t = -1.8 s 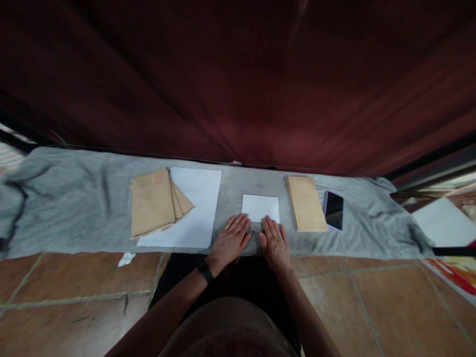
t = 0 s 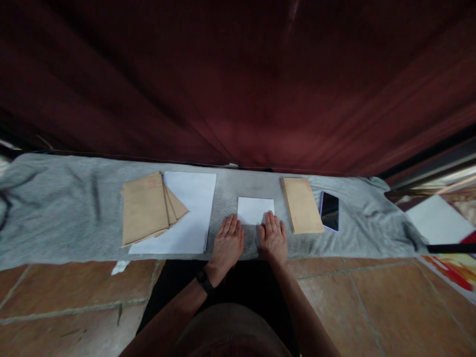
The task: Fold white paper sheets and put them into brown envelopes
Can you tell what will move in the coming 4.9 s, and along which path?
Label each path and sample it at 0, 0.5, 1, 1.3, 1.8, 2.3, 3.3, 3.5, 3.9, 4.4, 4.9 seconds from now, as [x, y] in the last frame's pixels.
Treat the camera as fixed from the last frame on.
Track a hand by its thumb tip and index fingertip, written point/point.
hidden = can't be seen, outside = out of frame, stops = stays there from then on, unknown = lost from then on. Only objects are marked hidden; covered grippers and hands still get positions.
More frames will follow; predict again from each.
left hand: [243, 232]/[242, 221] [262, 228]/[256, 211] [251, 228]/[243, 209] [247, 227]/[244, 210] [248, 227]/[244, 210] [256, 218]/[256, 205] [246, 220]/[242, 204] [245, 223]/[242, 207] [246, 223]/[242, 209] [241, 224]/[241, 208] [236, 219]/[235, 208]
right hand: [262, 229]/[266, 214] [264, 230]/[267, 214] [263, 226]/[266, 213] [248, 219]/[246, 207] [261, 216]/[263, 204] [260, 216]/[264, 204] [263, 215]/[270, 204] [264, 215]/[271, 205] [269, 214]/[275, 204] [269, 210]/[270, 214] [270, 209]/[270, 211]

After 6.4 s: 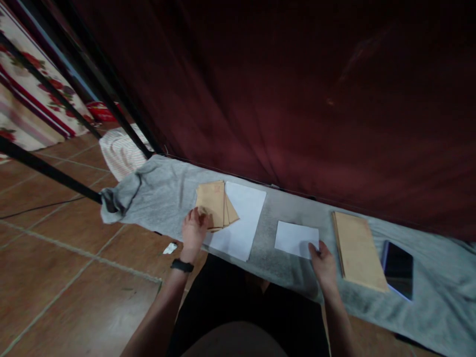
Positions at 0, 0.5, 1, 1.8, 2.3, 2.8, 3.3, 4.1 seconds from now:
brown envelope: [210, 204] [210, 208] [240, 214] [270, 235] [270, 236] [267, 234] [266, 232] [273, 240]
left hand: [208, 218]/[201, 210] [204, 218]/[199, 217] [252, 236]/[247, 237] [278, 270]/[288, 240] [278, 269]/[283, 239] [277, 265]/[282, 236] [277, 265]/[282, 235] [278, 266]/[286, 237]
right hand: [310, 244]/[311, 243] [316, 247]/[321, 240] unknown

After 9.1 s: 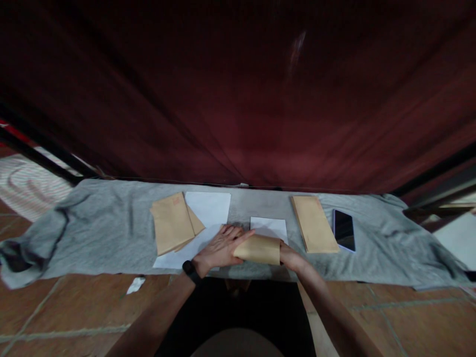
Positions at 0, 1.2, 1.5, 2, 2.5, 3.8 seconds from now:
folded white paper: [269, 229] [269, 229] [269, 229] [269, 229] [269, 229] [288, 226]
brown envelope: [251, 247] [241, 242] [242, 244] [243, 242] [240, 240] [237, 241]
left hand: [242, 262]/[254, 232] [228, 259]/[237, 227] [229, 258]/[237, 227] [239, 263]/[247, 229] [246, 256]/[253, 226] [242, 252]/[245, 224]
right hand: [263, 251]/[262, 245] [264, 257]/[260, 252] [264, 257]/[262, 255] [264, 256]/[262, 253] [272, 250]/[267, 254] [305, 237]/[305, 237]

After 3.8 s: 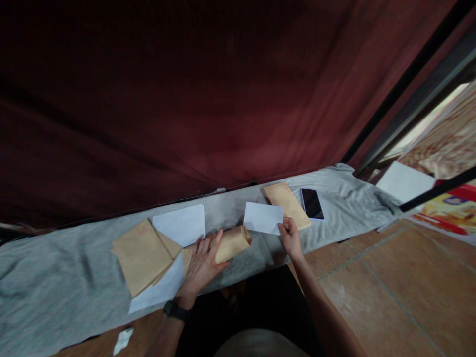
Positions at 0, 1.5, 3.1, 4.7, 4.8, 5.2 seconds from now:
folded white paper: [263, 218] [266, 235] [253, 233] hidden hidden hidden
brown envelope: [218, 250] [218, 250] [226, 247] [233, 229] stops
left hand: [227, 258]/[221, 231] [230, 259]/[222, 231] [236, 259]/[231, 230] [246, 243]/[242, 243] [247, 243]/[242, 244] [247, 240]/[243, 241]
right hand: [279, 224]/[280, 224] [282, 231]/[285, 238] [255, 240]/[251, 240] [255, 234]/[253, 234] [255, 234]/[253, 234] [259, 231]/[258, 233]

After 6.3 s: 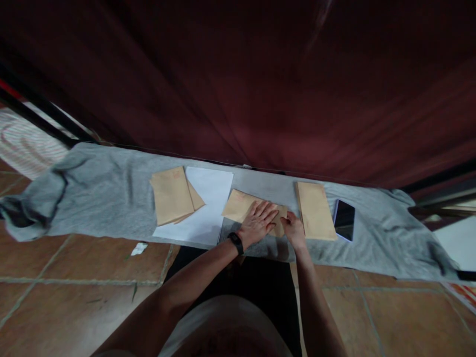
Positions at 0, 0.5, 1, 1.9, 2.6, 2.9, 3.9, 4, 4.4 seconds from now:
left hand: [275, 226]/[279, 213] [275, 225]/[279, 213] [265, 222]/[272, 209] [254, 213]/[257, 201] [252, 213]/[257, 201] [254, 214]/[257, 200] [261, 220]/[264, 207] [267, 223]/[272, 210] [267, 219]/[267, 205]
right hand: [281, 218]/[279, 215] [283, 219]/[284, 211] [264, 221]/[267, 208] [265, 223]/[268, 211] [257, 217]/[267, 206] [261, 221]/[274, 210] [269, 233]/[281, 220] stops

